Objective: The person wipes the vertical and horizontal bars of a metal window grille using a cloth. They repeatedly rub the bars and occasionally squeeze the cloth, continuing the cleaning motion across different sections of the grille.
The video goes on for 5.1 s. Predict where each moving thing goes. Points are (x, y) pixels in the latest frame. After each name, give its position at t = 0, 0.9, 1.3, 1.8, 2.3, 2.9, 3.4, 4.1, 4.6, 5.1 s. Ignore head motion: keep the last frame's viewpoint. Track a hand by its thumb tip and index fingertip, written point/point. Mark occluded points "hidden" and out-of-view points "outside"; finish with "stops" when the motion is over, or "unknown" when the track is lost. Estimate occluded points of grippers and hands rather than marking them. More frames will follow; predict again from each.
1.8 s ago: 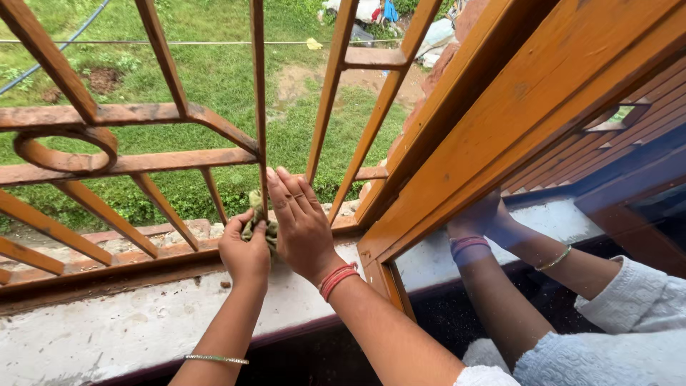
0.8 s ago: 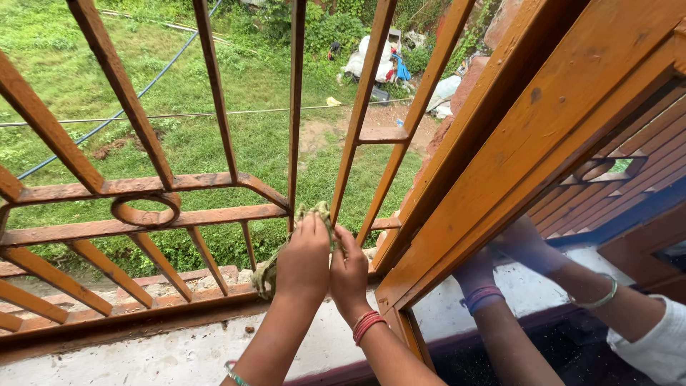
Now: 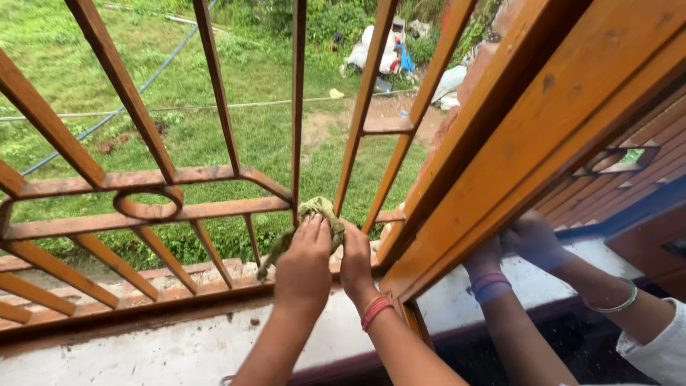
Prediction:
olive green cloth: (313, 221) (236, 286) (180, 286) (232, 272) (314, 255) (311, 247) (304, 246) (305, 232) (301, 237) (302, 250)
small clear plastic bottle with white cap: hidden (290, 305) (223, 314) (218, 314) stops
left hand: (319, 249)/(323, 225) (215, 286)/(213, 265) (157, 294)/(147, 268) (199, 295)/(190, 270) (297, 254)/(293, 256) (305, 237)/(311, 235) (300, 240)/(309, 238) (299, 228)/(309, 222) (301, 236)/(315, 230) (311, 261)/(307, 250)
right hand: (344, 230)/(324, 227) (282, 318)/(288, 292) (216, 330)/(219, 308) (236, 318)/(237, 312) (351, 219)/(348, 202) (327, 215)/(327, 210) (323, 213)/(322, 208) (324, 210)/(323, 208) (325, 211)/(324, 208) (336, 232)/(324, 207)

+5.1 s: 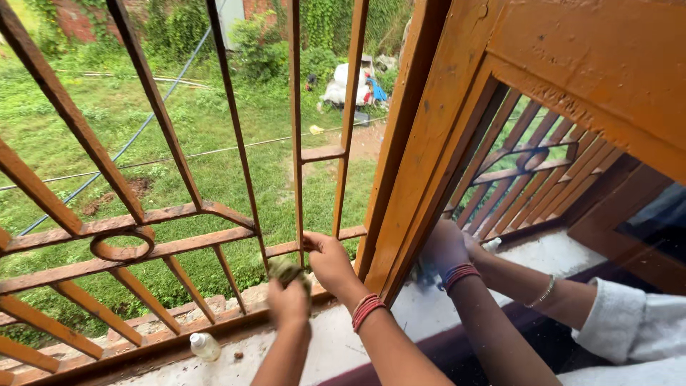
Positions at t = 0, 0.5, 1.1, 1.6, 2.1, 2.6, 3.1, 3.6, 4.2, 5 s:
olive green cloth: (286, 273) (299, 273) (314, 261) (316, 275) (320, 273) (297, 282) (293, 185) (298, 178) (296, 233) (298, 203)
left hand: (295, 283)/(291, 274) (302, 292)/(305, 281) (284, 256)/(300, 252) (293, 255)/(310, 268) (290, 242)/(305, 254) (276, 267)/(294, 289) (264, 149)/(259, 129) (273, 168)/(264, 147) (295, 232)/(296, 212) (296, 199)/(299, 178)
right hand: (313, 253)/(301, 231) (326, 283)/(309, 259) (333, 281)/(320, 269) (338, 287)/(326, 278) (340, 282)/(332, 280) (329, 260)/(320, 250) (317, 187)/(311, 167) (321, 185)/(314, 168) (305, 235)/(293, 219) (308, 207)/(298, 188)

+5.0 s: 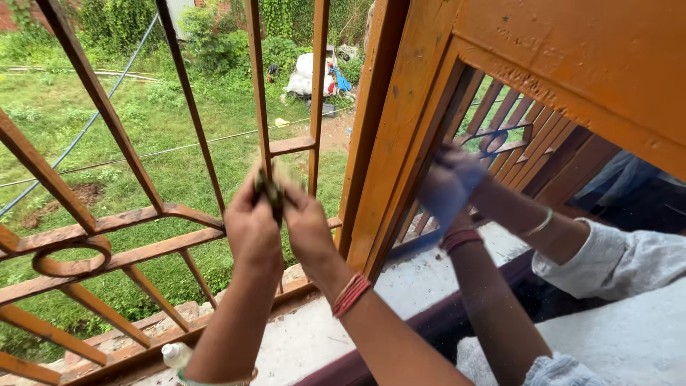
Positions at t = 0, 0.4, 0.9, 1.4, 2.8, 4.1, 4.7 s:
olive green cloth: (269, 193) (273, 212) (253, 146) outside outside outside (244, 61)
left hand: (267, 188)/(268, 167) (270, 212)/(268, 188) (256, 162)/(244, 119) outside outside outside outside
right hand: (281, 196)/(268, 178) (275, 214)/(261, 204) (272, 159)/(258, 145) outside outside outside (291, 22)/(266, 29)

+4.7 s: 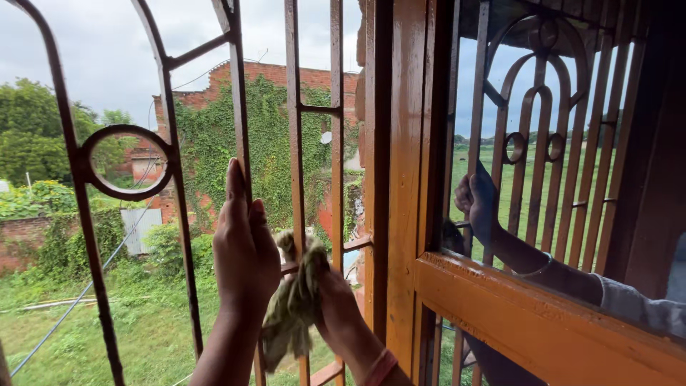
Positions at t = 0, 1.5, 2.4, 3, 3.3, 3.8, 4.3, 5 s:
olive green cloth: (293, 300) (337, 313) (336, 294) outside outside outside outside outside
left hand: (254, 200)/(230, 158) (254, 216)/(229, 177) (255, 230)/(229, 188) (259, 280)/(234, 240) outside/(308, 378) outside/(324, 381) outside/(327, 377) outside
right hand: (321, 269)/(306, 277) (355, 315)/(341, 324) (328, 301)/(334, 288) outside/(344, 367) outside outside/(362, 379) outside outside

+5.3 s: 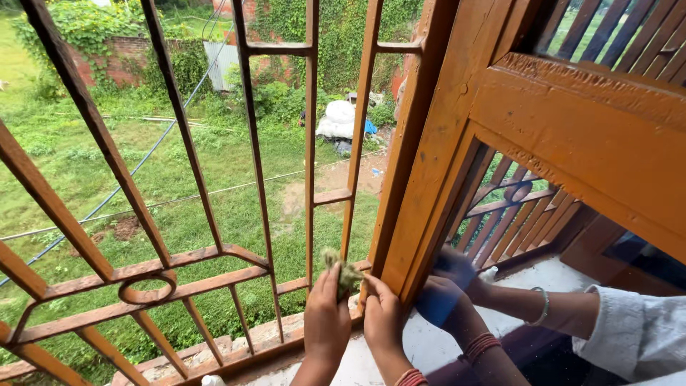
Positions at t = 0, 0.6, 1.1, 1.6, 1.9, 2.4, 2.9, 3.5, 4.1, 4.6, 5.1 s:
olive green cloth: (343, 273) (367, 270) (351, 271) (362, 317) (343, 318) (354, 303) (347, 319) (322, 324) (324, 333) (318, 332) (316, 351)
left hand: (343, 293)/(334, 264) (369, 299)/(365, 284) (347, 289)/(334, 263) (351, 328)/(352, 310) (362, 319)/(359, 309) (368, 325)/(367, 317) (367, 339)/(367, 326) (340, 327)/(340, 330) (324, 347)/(329, 344) (315, 335)/(313, 336) (313, 360)/(316, 349)
right hand: (371, 291)/(363, 279) (387, 304)/(378, 307) (386, 307)/(375, 308) (383, 330)/(374, 330) (383, 343)/(372, 343) (378, 342)/(365, 343) (373, 343)/(363, 346) (375, 343)/(362, 346) (370, 345)/(358, 348) (371, 350)/(358, 353) (364, 355)/(351, 357)

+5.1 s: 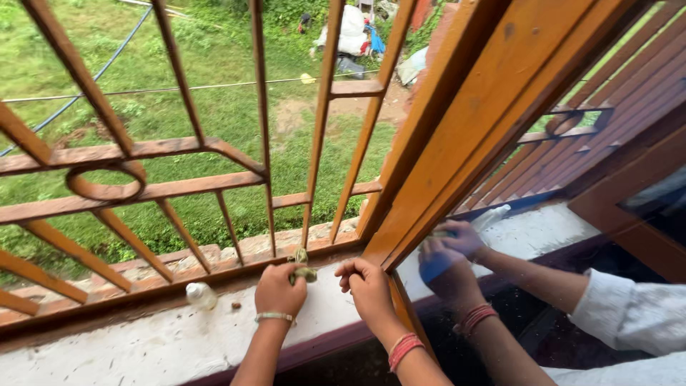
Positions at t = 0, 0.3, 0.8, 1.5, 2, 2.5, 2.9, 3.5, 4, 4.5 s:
olive green cloth: (302, 268) (262, 296) (231, 334) (243, 258) (244, 281) (240, 274) (244, 267) (230, 279) (221, 284) (231, 283)
small clear plastic bottle with white cap: (202, 296) (202, 296) (232, 306) (297, 286) (301, 288) (301, 284) (300, 283) (300, 283) (296, 288) (297, 289)
left hand: (299, 277)/(302, 266) (266, 308)/(265, 297) (228, 338)/(231, 331) (265, 258)/(264, 258) (267, 264)/(268, 260) (267, 248)/(265, 241) (278, 261)/(266, 252) (265, 261)/(260, 260) (257, 262)/(256, 266) (263, 257)/(260, 258)
right hand: (353, 277)/(339, 277) (260, 285)/(248, 272) (241, 290)/(231, 289) (301, 274)/(295, 267) (303, 278)/(296, 270) (304, 276)/(298, 269) (303, 277)/(297, 270) (304, 275)/(298, 269) (301, 280)/(294, 274) (302, 282)/(294, 275)

